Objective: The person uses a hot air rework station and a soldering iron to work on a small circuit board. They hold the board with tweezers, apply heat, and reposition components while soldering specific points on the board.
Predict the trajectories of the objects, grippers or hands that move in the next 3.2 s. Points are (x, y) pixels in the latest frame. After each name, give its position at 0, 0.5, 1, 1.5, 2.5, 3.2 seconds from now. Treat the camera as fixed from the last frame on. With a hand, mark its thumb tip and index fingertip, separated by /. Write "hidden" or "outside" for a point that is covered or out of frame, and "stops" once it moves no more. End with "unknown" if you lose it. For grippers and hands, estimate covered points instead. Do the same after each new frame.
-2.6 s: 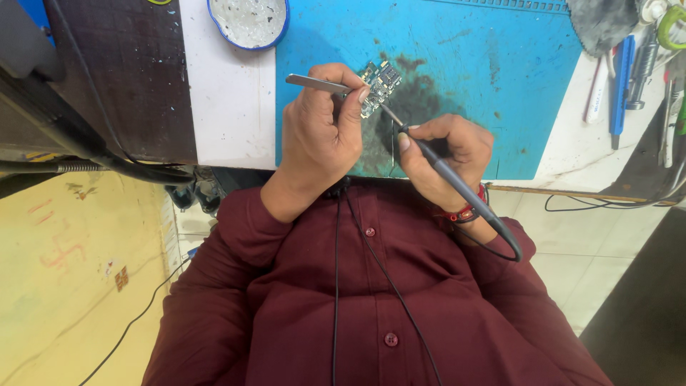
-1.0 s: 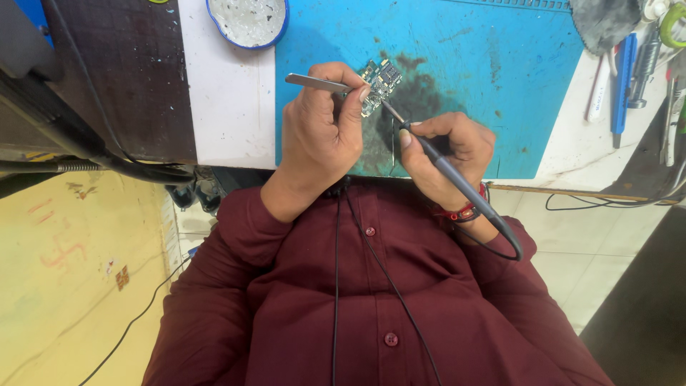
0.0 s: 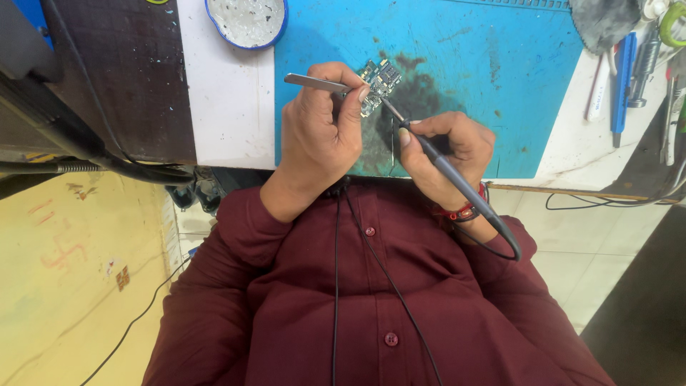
right hand: (407, 131)/(418, 128) (408, 132)/(420, 130) (406, 133)/(417, 131) (408, 131)/(420, 130) (405, 135)/(416, 132) (413, 123)/(422, 113)

